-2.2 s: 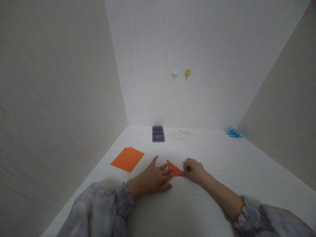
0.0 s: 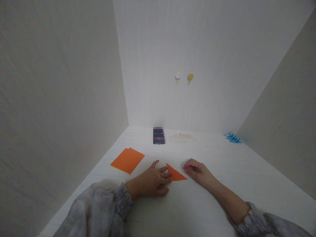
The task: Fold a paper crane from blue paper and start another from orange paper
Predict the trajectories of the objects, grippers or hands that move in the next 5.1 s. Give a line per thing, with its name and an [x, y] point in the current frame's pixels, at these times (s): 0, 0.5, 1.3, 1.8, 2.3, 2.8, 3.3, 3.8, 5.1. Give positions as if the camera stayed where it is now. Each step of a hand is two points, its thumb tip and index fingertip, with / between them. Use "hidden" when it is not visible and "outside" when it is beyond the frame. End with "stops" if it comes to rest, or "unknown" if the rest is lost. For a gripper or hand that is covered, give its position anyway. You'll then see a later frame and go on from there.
folded orange paper: [175, 174] [174, 173] [174, 175] [171, 172] [172, 172] [171, 174] [170, 171] [171, 163] [170, 169]
left hand: [167, 192]/[174, 183] [167, 191]/[176, 181] [166, 192]/[174, 182] [168, 191]/[173, 183] [168, 183]/[173, 182] [168, 181]/[173, 179] [168, 176]/[167, 172] [168, 166]/[167, 160] [169, 166]/[168, 166]
right hand: [184, 170]/[182, 171] [178, 188]/[173, 183] [185, 176]/[181, 177] [173, 177]/[167, 169] [176, 169]/[174, 165] [174, 175]/[176, 172] [172, 177]/[176, 173] [172, 168]/[172, 168] [170, 170]/[169, 168]

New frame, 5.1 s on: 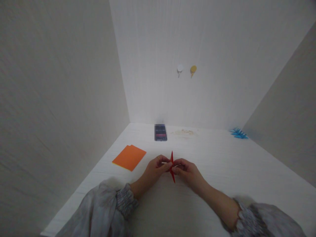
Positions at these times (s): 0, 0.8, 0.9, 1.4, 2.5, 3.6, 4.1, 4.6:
folded orange paper: [172, 167] [173, 168] [172, 168] [172, 167] [176, 168] [178, 175] [173, 168] [172, 168]
left hand: [172, 163]/[170, 163] [174, 167]/[171, 164] [173, 167]/[171, 164] [172, 165]/[169, 161] [178, 176]/[175, 163] [173, 164]/[173, 167] [168, 160]/[168, 162] [168, 160]/[168, 162]
right hand: [173, 168]/[172, 166] [171, 170]/[172, 164] [172, 172]/[172, 163] [173, 171]/[172, 163] [180, 169]/[172, 163] [179, 172]/[173, 169] [178, 160]/[176, 164] [175, 163]/[174, 163]

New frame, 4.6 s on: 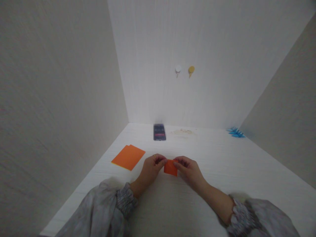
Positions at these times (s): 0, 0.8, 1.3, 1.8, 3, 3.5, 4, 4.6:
folded orange paper: [171, 167] [171, 167] [170, 170] [169, 173] [168, 175] [170, 171] [172, 167] [174, 172]
left hand: [167, 160]/[167, 161] [170, 163]/[168, 163] [169, 162]/[167, 165] [169, 163]/[169, 165] [169, 164]/[169, 166] [169, 164]/[169, 164] [168, 164]/[167, 164] [171, 168]/[169, 168]
right hand: [174, 163]/[173, 163] [175, 162]/[174, 164] [175, 163]/[174, 166] [173, 166]/[172, 169] [171, 168]/[171, 172] [173, 165]/[174, 169] [175, 163]/[175, 166] [177, 161]/[177, 165]

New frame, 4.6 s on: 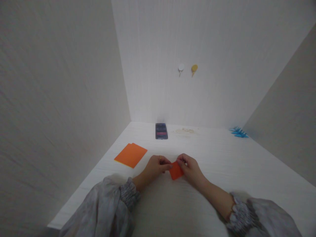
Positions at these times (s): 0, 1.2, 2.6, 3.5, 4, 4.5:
folded orange paper: [176, 170] [175, 167] [175, 163] [173, 164] [170, 172] [166, 169]
left hand: [172, 166]/[170, 166] [176, 174]/[173, 168] [173, 169]/[170, 162] [169, 168]/[166, 157] [172, 165]/[171, 163] [168, 158]/[166, 161]
right hand: [179, 160]/[178, 163] [178, 158]/[176, 161] [179, 156]/[179, 160] [177, 159]/[178, 163] [172, 169]/[173, 173] [173, 169]/[174, 175]

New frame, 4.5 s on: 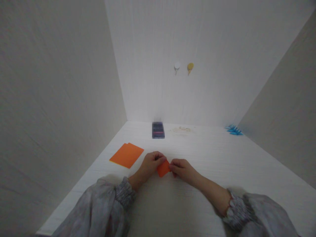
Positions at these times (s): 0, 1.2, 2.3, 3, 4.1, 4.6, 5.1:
left hand: [165, 157]/[163, 160] [164, 167]/[167, 163] [164, 168]/[168, 167] [164, 168]/[168, 166] [161, 170]/[170, 167] [161, 170]/[170, 167] [166, 169]/[167, 167]
right hand: [170, 167]/[172, 173] [173, 174]/[168, 174] [173, 169]/[169, 171] [174, 173]/[171, 175] [172, 165]/[172, 168] stops

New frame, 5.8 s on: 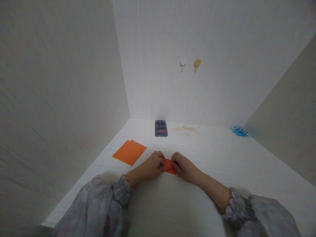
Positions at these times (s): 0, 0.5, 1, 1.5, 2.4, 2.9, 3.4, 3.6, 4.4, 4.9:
left hand: [165, 169]/[165, 171] [162, 168]/[163, 170] [167, 164]/[164, 164] [167, 167]/[163, 167] stops

